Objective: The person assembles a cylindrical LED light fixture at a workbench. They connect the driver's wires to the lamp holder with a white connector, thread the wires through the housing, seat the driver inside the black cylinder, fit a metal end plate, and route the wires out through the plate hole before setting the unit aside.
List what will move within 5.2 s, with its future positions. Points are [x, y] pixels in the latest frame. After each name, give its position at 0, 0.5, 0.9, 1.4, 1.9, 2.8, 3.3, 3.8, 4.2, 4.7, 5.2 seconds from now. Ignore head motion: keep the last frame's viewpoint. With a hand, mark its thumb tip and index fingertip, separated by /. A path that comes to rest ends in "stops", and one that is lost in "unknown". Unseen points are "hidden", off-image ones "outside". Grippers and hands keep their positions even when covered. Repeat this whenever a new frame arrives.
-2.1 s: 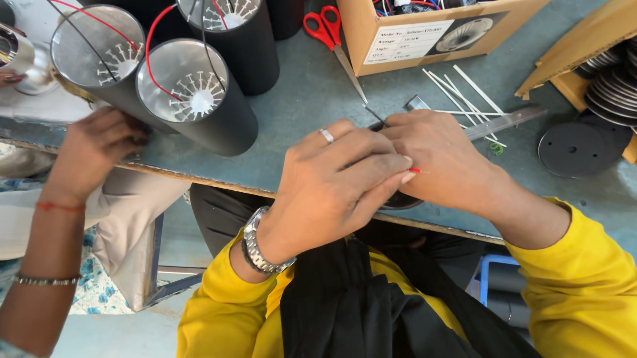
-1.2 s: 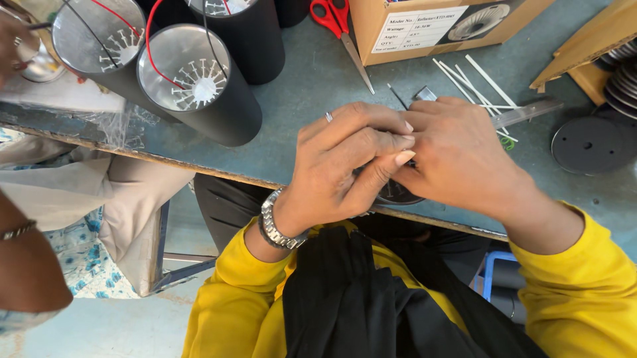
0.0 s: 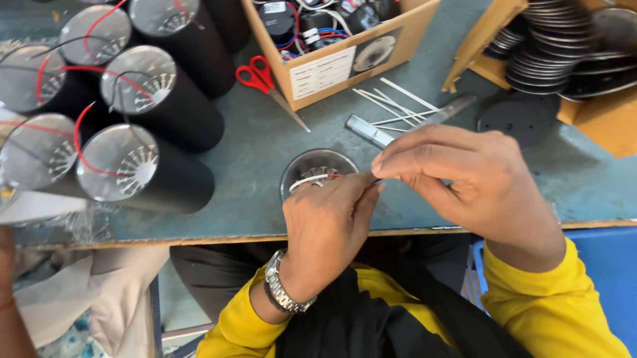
white insulating sleeve: hidden [390, 109] [446, 77] [430, 114] [431, 115] [444, 169] [366, 171] [376, 173] [388, 171] hidden hidden
left hand: [380, 191]/[373, 179] [373, 235]/[399, 216] [362, 197]/[357, 185] [369, 200]/[363, 199] [368, 200]/[362, 198] [344, 190]/[337, 187] [318, 198]/[315, 185] [347, 244]/[290, 156] [379, 252]/[300, 177] [373, 163]/[362, 159] [368, 164]/[358, 163]
right hand: [404, 163]/[393, 162] [405, 116]/[400, 113] [424, 103]/[427, 75] [414, 140]/[414, 114] [414, 140]/[413, 115] [363, 179]/[369, 169] [350, 196]/[358, 181] [360, 194]/[353, 187] [370, 195]/[370, 192] [369, 185]/[360, 163] [369, 183]/[370, 175]

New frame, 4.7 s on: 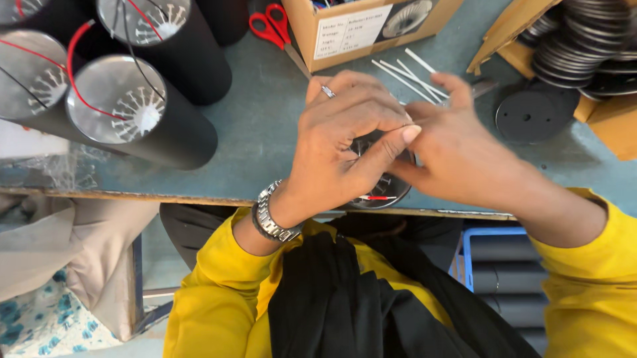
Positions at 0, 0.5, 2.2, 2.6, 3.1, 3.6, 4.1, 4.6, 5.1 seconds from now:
white insulating sleeve: hidden hidden hidden [369, 175] [369, 168] [369, 161] [369, 155] [372, 157] [381, 140]
round black LED driver with wires and white connector: hidden hidden hidden hidden [495, 163] [457, 181] [455, 185] [449, 179] [441, 176]
left hand: [413, 134]/[401, 129] [408, 135]/[397, 133] [420, 180]/[407, 176] [396, 175]/[391, 173] [385, 164]/[384, 161] [379, 151]/[380, 145] [396, 155]/[388, 154] [396, 154]/[390, 156] [358, 141]/[359, 126]
right hand: [390, 160]/[384, 136] [390, 158]/[392, 150] [400, 21]/outside [459, 6]/outside [549, 76]/[555, 41] [432, 142]/[418, 113] [418, 152]/[411, 137] [408, 152]/[421, 136] [416, 144]/[404, 120]

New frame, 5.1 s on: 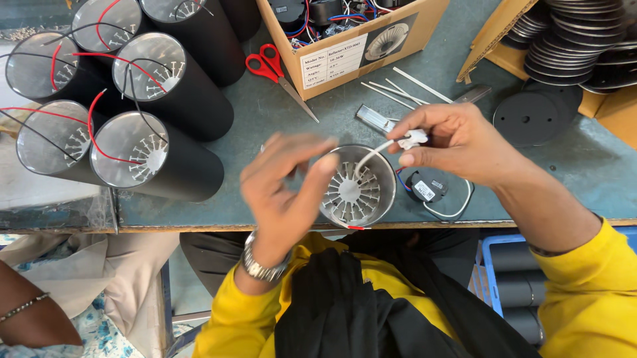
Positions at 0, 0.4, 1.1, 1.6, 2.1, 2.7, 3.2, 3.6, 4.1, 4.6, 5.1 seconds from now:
white insulating sleeve: [370, 156] [381, 167] [386, 172] [378, 170] [364, 162] [361, 159] [377, 165] [374, 156] [348, 168] [344, 164] [343, 163]
round black LED driver with wires and white connector: [427, 186] [425, 186] [425, 193] [423, 196] [430, 186] [427, 197] outside outside [565, 190] [480, 221] [495, 220]
left hand: [336, 161]/[336, 148] [365, 220]/[378, 199] [385, 189]/[384, 181] [389, 188]/[387, 182] [372, 177]/[370, 173] [352, 179]/[364, 161] [378, 193]/[385, 175] [381, 200]/[382, 161] [359, 189]/[348, 140] [358, 177]/[340, 140] [364, 175]/[344, 138]
right hand: [404, 157]/[390, 136] [420, 161]/[404, 130] [417, 186]/[404, 163] [409, 184]/[411, 152] [457, 153]/[454, 134] [415, 214]/[433, 176] outside outside [597, 173]/[556, 156] [487, 236]/[464, 202] [506, 218]/[478, 187]

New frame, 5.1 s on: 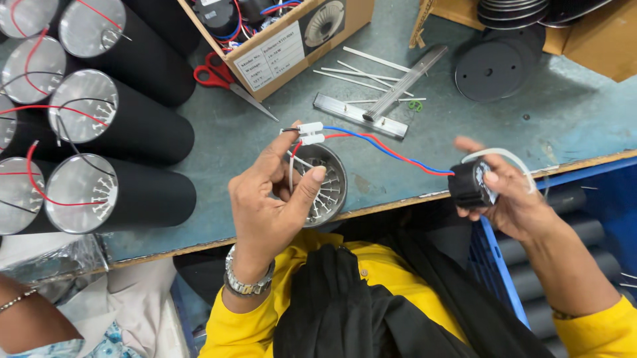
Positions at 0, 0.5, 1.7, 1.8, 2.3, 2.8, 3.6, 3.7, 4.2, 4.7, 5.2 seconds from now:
black cylindrical lamp housing: [312, 186] [316, 185] [315, 181] [316, 183] [318, 195] [318, 192] [312, 187] [315, 187] [311, 189] [312, 192] [301, 200]
round black LED driver with wires and white connector: [473, 185] [488, 160] [475, 149] [480, 156] [468, 174] [462, 171] [526, 159] [527, 161] [521, 163] [535, 167] [367, 169]
left hand: [322, 168]/[295, 134] [327, 167]/[299, 129] [329, 161]/[300, 128] [332, 155]/[307, 130] [330, 150]/[300, 171] [329, 146]/[310, 151] [313, 175]/[312, 155] [311, 177]/[310, 157] [306, 175]/[308, 147] [325, 172]/[334, 122] [332, 205]/[309, 142]
right hand: [490, 178]/[459, 151] [527, 181]/[505, 131] [518, 154]/[495, 139] [523, 151]/[504, 128] [493, 181]/[504, 130] [497, 152]/[492, 122] [557, 156]/[528, 149] [556, 156]/[525, 147] [556, 161]/[523, 148] [582, 170]/[546, 119] [435, 144]/[412, 111]

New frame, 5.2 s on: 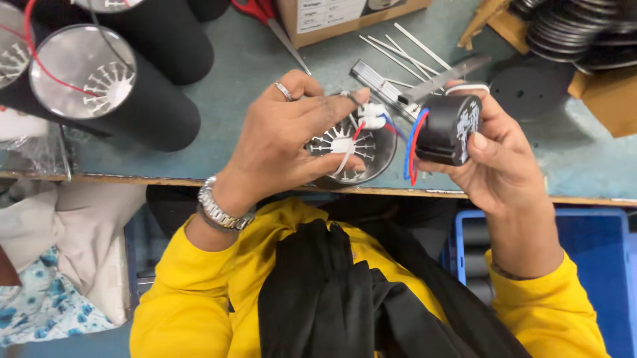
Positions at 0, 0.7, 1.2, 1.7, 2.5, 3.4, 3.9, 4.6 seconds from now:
black cylindrical lamp housing: [353, 147] [334, 140] [334, 140] [348, 146] [338, 150] [342, 165] [371, 159] [349, 169]
white insulating sleeve: hidden [344, 120] [326, 101] [339, 95] [336, 104] hidden hidden hidden
round black LED driver with wires and white connector: [447, 129] [435, 52] [425, 121] [356, 153] [370, 148] [401, 149] [429, 140] [368, 167]
left hand: [362, 169]/[367, 92] [385, 168]/[340, 83] [296, 107]/[304, 89] [338, 110]/[326, 78] [323, 135]/[328, 62] [323, 151]/[318, 140] [378, 157]/[368, 133] [327, 135]/[337, 115]
right hand: [481, 135]/[461, 99] [446, 86]/[485, 15] [440, 125]/[457, 79] [359, 152]/[366, 127] [376, 177]/[350, 135] [423, 171]/[410, 110] [467, 160]/[446, 85] [367, 198]/[391, 155]

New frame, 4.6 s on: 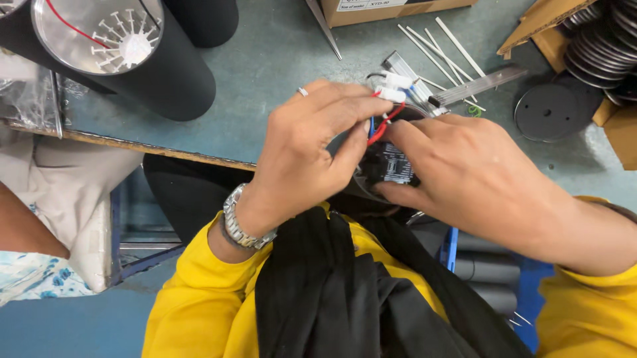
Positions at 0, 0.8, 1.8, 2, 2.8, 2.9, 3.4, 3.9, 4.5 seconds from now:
left hand: [364, 125]/[382, 106] [372, 150]/[365, 74] [354, 157]/[366, 138] [356, 159]/[350, 156] [361, 161]/[360, 140] [355, 165]/[354, 134] [349, 166]/[361, 144] [364, 175]/[345, 179] [348, 206]/[326, 186]
right hand: [385, 193]/[417, 153] [400, 124]/[384, 60] [379, 125]/[367, 75] [381, 127]/[382, 91] [394, 145]/[378, 133] [394, 146]/[379, 134] [396, 145]/[381, 129] [389, 140]/[386, 129] [404, 138]/[382, 116]

